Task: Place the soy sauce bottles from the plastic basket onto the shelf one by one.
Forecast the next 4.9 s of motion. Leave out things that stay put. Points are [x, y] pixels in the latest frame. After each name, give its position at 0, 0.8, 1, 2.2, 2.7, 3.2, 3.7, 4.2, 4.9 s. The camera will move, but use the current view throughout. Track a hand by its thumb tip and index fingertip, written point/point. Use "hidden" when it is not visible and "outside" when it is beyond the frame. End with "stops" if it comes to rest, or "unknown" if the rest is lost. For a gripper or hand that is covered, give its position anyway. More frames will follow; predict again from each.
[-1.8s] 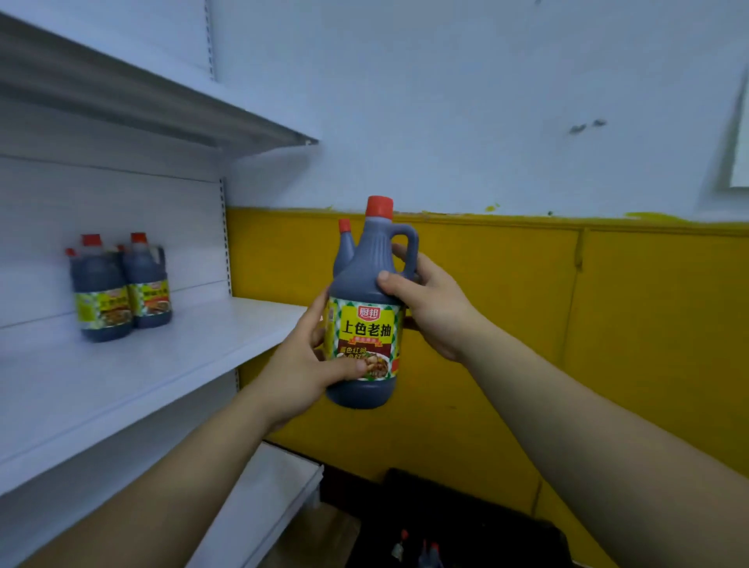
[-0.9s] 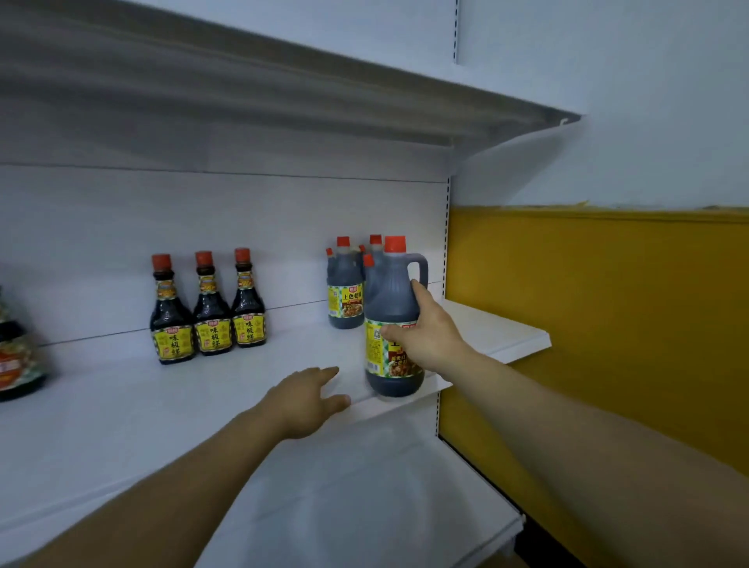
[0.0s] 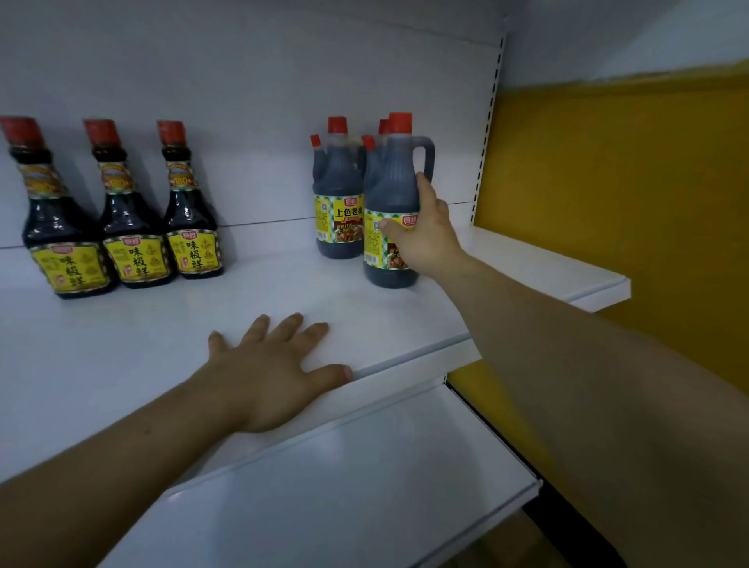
dark soy sauce jug with handle: [393, 205] [359, 199] stops
left hand: [348, 367]/[327, 317] [344, 369]/[326, 316] [346, 369]/[325, 317] outside outside outside outside outside unknown
right hand: [382, 219]/[416, 171] [348, 215]/[381, 169] [350, 214]/[381, 169] outside outside outside outside outside unknown

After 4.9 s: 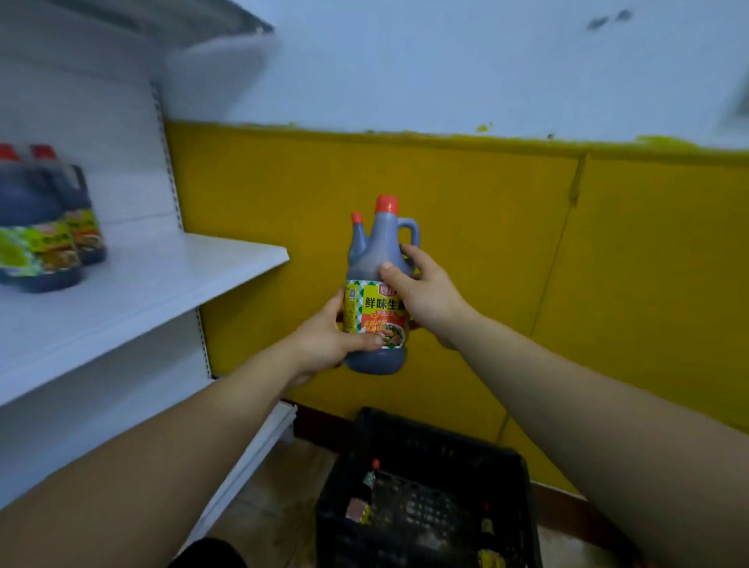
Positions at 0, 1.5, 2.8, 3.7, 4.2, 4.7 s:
light soy sauce jug with handle: [379, 290] [124, 229] [96, 211] [87, 208] stops
left hand: [384, 341]/[368, 289] [37, 343]/[6, 332] [62, 334]/[24, 318] [62, 334]/[21, 318] [62, 341]/[20, 321] [99, 326]/[58, 310]
right hand: [380, 264]/[396, 242] [100, 229]/[123, 196] [87, 212]/[113, 184] [53, 233]/[102, 191] [68, 236]/[101, 193] [150, 268]/[174, 237]

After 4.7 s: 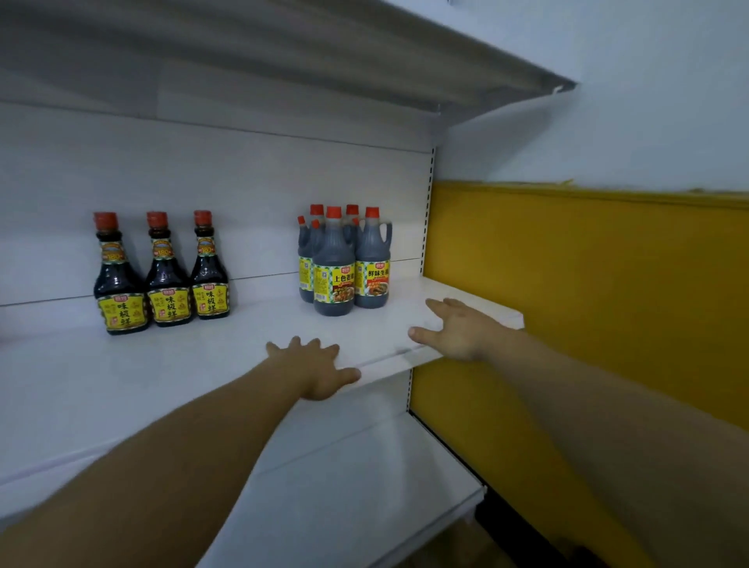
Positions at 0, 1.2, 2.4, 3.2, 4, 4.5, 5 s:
small yellow-label soy sauce bottle: hidden outside outside outside [652, 417] [209, 355] [76, 342]
left hand: [359, 369]/[335, 341] outside outside outside [564, 484]/[536, 331] [230, 444]/[218, 320] [37, 455]/[24, 397]
right hand: [407, 326]/[429, 295] outside outside outside [586, 292]/[621, 208] [202, 291]/[228, 268] [65, 320]/[84, 285]

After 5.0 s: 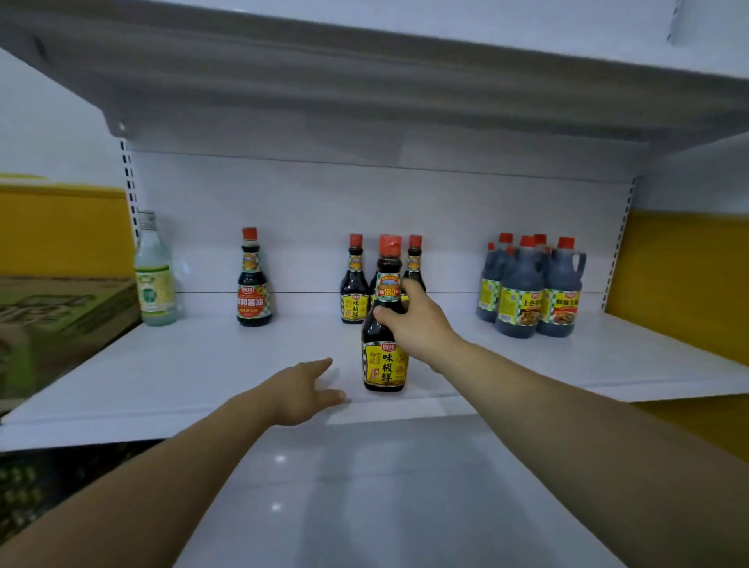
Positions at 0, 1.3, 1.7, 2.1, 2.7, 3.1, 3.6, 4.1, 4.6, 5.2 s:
small yellow-label soy sauce bottle: [386, 321] [359, 290] stops
left hand: [347, 391]/[329, 353] [323, 382]/[309, 356] [323, 382]/[309, 356] [323, 383]/[308, 357] [418, 398]/[401, 367] outside/[669, 506] outside outside outside outside
right hand: [376, 306]/[383, 284] [356, 284]/[368, 272] [354, 284]/[364, 272] [351, 282]/[369, 269] [483, 357]/[502, 335] outside outside outside outside outside

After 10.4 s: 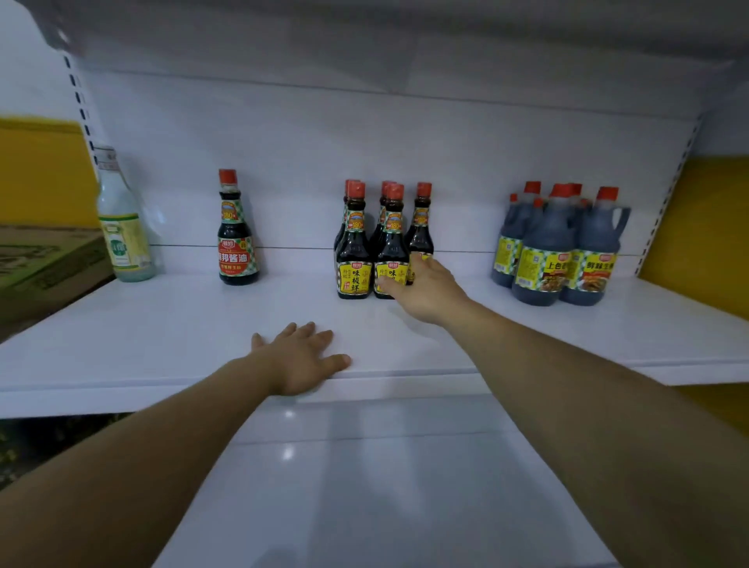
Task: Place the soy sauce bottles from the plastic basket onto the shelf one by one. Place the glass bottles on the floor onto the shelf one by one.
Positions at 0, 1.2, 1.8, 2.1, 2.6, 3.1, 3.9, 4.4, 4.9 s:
left hand: [348, 356]/[330, 327] outside outside unknown
right hand: [377, 276]/[409, 250] outside/[56, 292] outside unknown

